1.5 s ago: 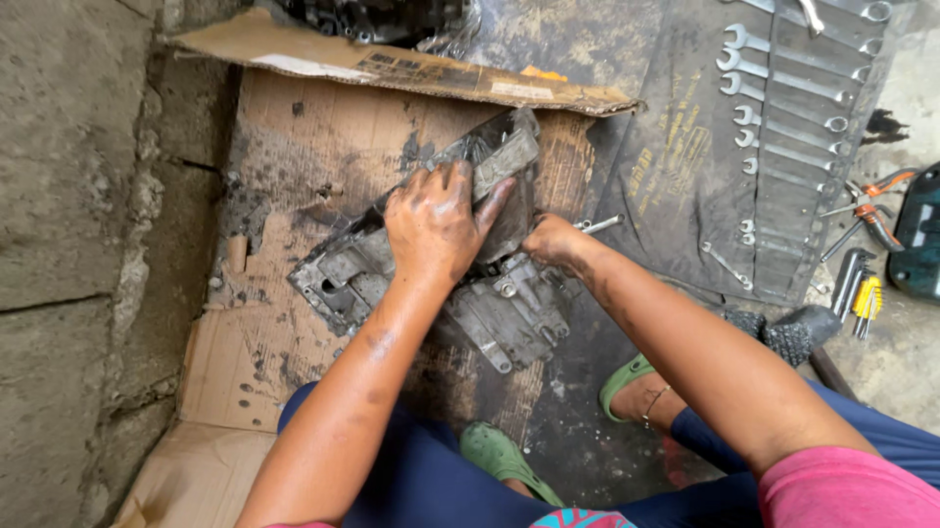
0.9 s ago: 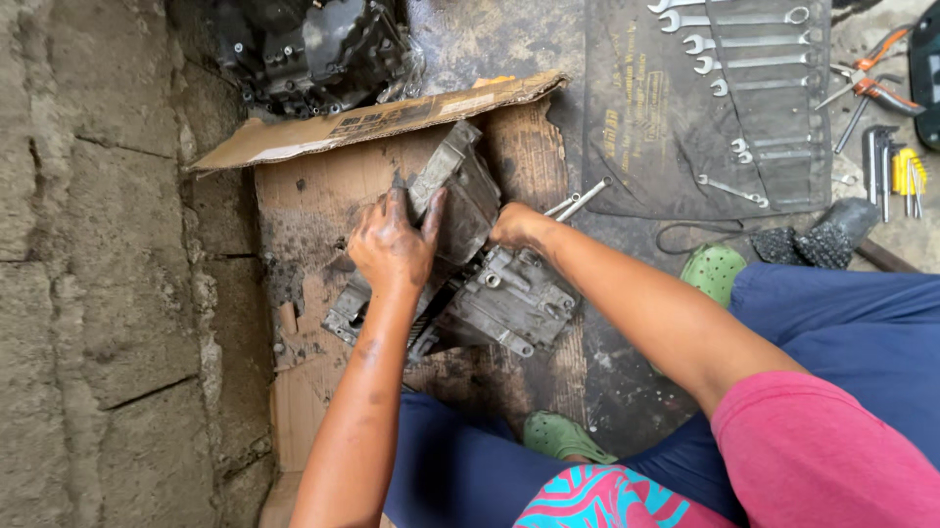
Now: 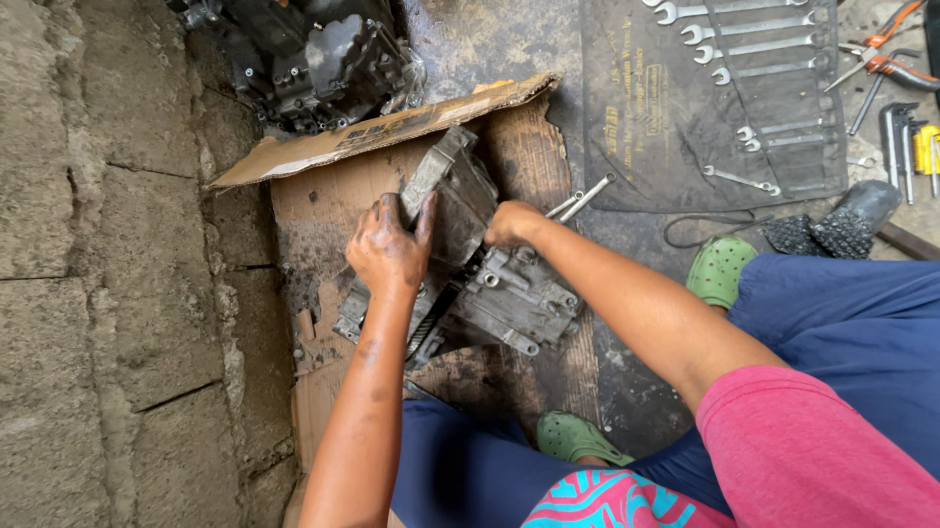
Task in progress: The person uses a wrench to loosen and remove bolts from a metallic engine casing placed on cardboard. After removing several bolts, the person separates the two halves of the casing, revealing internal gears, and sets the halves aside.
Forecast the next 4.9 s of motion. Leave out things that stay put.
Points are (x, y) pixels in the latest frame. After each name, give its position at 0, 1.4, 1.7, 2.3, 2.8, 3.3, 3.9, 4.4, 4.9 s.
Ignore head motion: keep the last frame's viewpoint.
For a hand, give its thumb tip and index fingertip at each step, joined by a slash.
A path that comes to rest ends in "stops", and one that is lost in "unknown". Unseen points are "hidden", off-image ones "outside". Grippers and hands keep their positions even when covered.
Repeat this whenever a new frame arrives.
gray metal gearbox casing: (458, 267) (444, 272) (445, 276) (447, 280) (432, 289) (447, 272) (482, 273) (487, 260) (486, 250)
small metal bolt: hidden hidden hidden hidden (519, 227) (515, 222) (486, 198) (490, 210) (493, 208)
left hand: (429, 194)/(396, 199) (429, 195)/(398, 210) (432, 196)/(402, 207) (436, 194)/(404, 199) (434, 194)/(402, 200) (431, 188)/(395, 174) (456, 213)/(428, 201) (499, 227)/(475, 224) (507, 218)/(506, 212)
right hand: (492, 241)/(505, 237) (489, 244)/(494, 238) (494, 244)/(488, 233) (498, 241)/(489, 206) (520, 237)/(508, 208) (537, 212)/(513, 209) (505, 192)/(490, 187) (507, 203)/(491, 196) (508, 200)/(496, 200)

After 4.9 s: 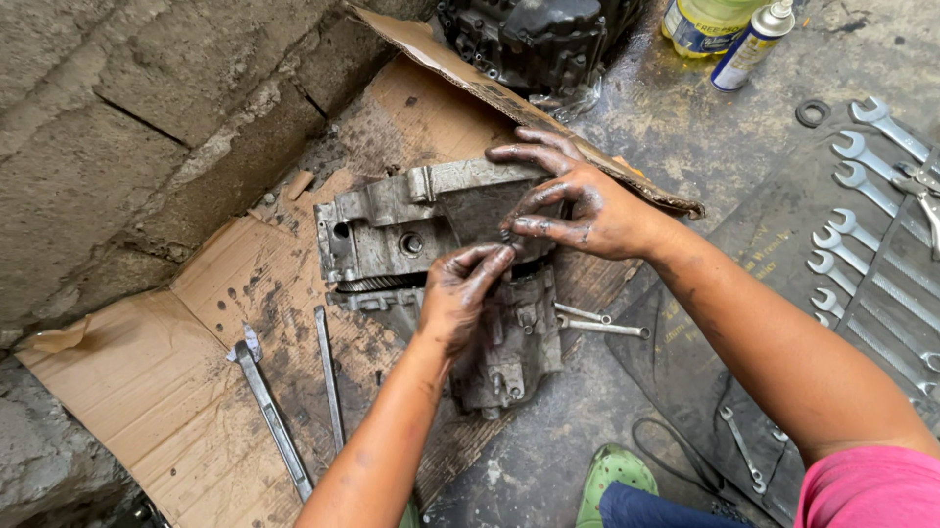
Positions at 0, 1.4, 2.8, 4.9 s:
left hand: (508, 257)/(513, 252) (478, 277)/(479, 271) (396, 327)/(385, 321) outside
right hand: (523, 240)/(513, 229) (538, 218)/(521, 167) (557, 161)/(587, 126) unknown

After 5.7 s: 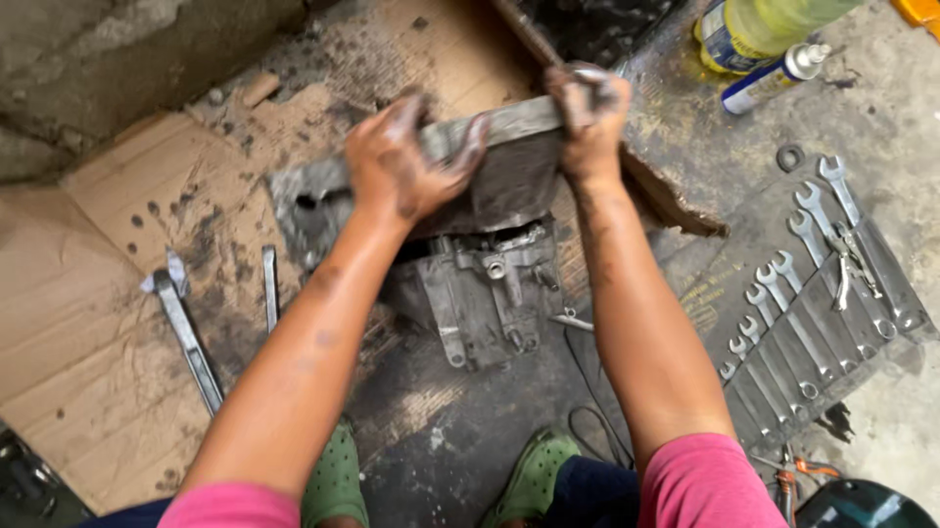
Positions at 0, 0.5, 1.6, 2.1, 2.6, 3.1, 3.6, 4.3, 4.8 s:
gray metal gearbox casing: (448, 227) (448, 216) (436, 167) (434, 150) (437, 165) (452, 170) (446, 185) (449, 173) (449, 172)
left hand: (477, 124)/(433, 130) (484, 111)/(427, 91) (461, 41)/(394, 33) unknown
right hand: (566, 80)/(577, 75) (523, 233)/(537, 208) (540, 228)/(572, 199) (506, 247)/(514, 241) (552, 167)/(558, 153) (558, 117)/(563, 110) (555, 159)/(562, 148) (500, 52)/(500, 91) (585, 30)/(570, 80)

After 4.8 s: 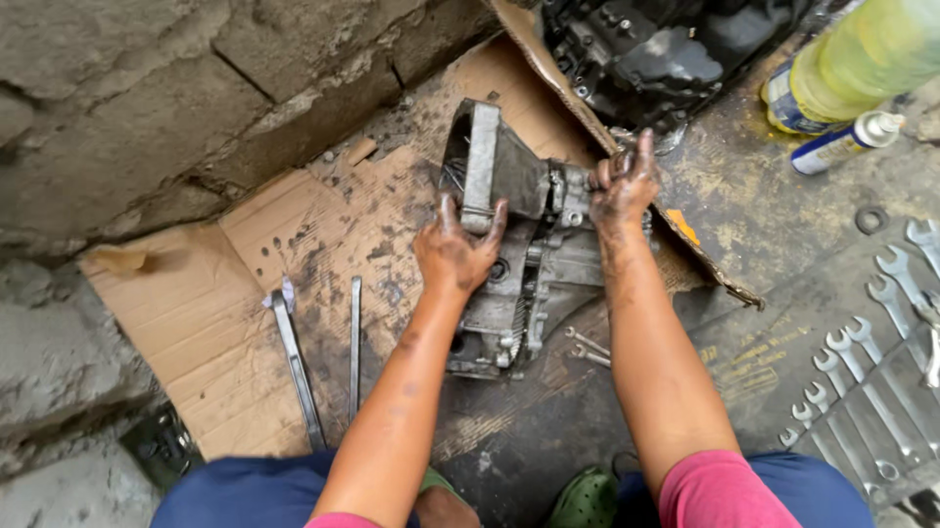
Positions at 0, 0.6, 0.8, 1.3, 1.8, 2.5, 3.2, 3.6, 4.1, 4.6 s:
gray metal gearbox casing: (521, 242) (519, 222) (517, 230) (537, 260) (550, 264) (524, 252) (518, 232) (524, 240) (541, 313) (566, 377)
left hand: (500, 207)/(446, 195) (459, 166)/(431, 163) (465, 173)/(436, 168) (544, 204)/(498, 188) (552, 216)/(492, 187) (412, 242)/(409, 280) (452, 242)/(462, 262) (418, 273)/(423, 288) (432, 294)/(432, 323) (454, 319)/(431, 337)
right hand: (649, 126)/(634, 164) (615, 142)/(610, 146) (604, 156)/(611, 142) (679, 173)/(670, 202) (664, 186)/(660, 206) (565, 141)/(587, 114) (546, 219)/(599, 147) (550, 239)/(608, 163) (601, 404)/(670, 336) (694, 453)/(737, 489)

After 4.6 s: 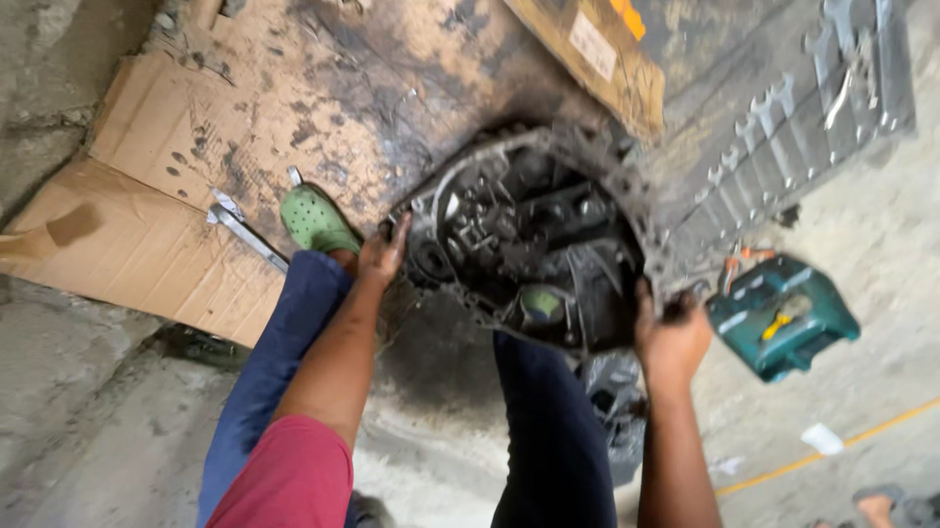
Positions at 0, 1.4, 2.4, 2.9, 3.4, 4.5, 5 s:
gray metal gearbox casing: (532, 235) (616, 224) (596, 239) (598, 224) (550, 212) (487, 148) (455, 129)
left hand: (416, 203)/(395, 212) (489, 122)/(412, 136) (477, 183)/(391, 196) (491, 172)/(426, 135) (421, 166)/(396, 147) (352, 189)/(377, 168) (356, 201)/(372, 173)
right hand: (637, 280)/(665, 294) (668, 306)/(671, 304) (697, 298)/(698, 298) (684, 292)/(699, 286) (655, 271)/(672, 271) (584, 87)/(627, 76) unknown

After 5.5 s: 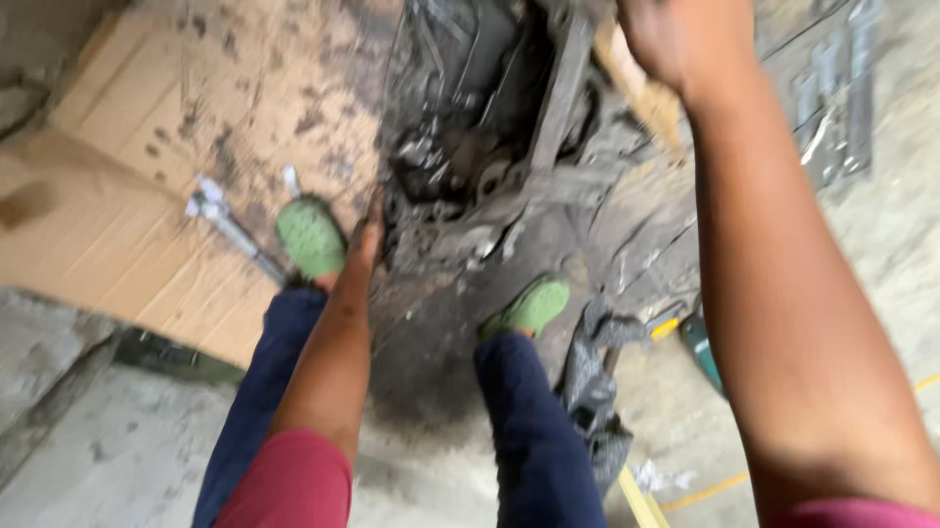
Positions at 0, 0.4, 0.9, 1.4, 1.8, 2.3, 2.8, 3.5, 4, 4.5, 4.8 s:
gray metal gearbox casing: (499, 132) (537, 148) stops
left hand: (372, 173)/(386, 137) (389, 196)/(369, 166) (583, 262)/(468, 178) outside outside unknown
right hand: outside (738, 300)/(734, 313) (747, 411)/(747, 393) outside outside outside outside outside outside outside outside

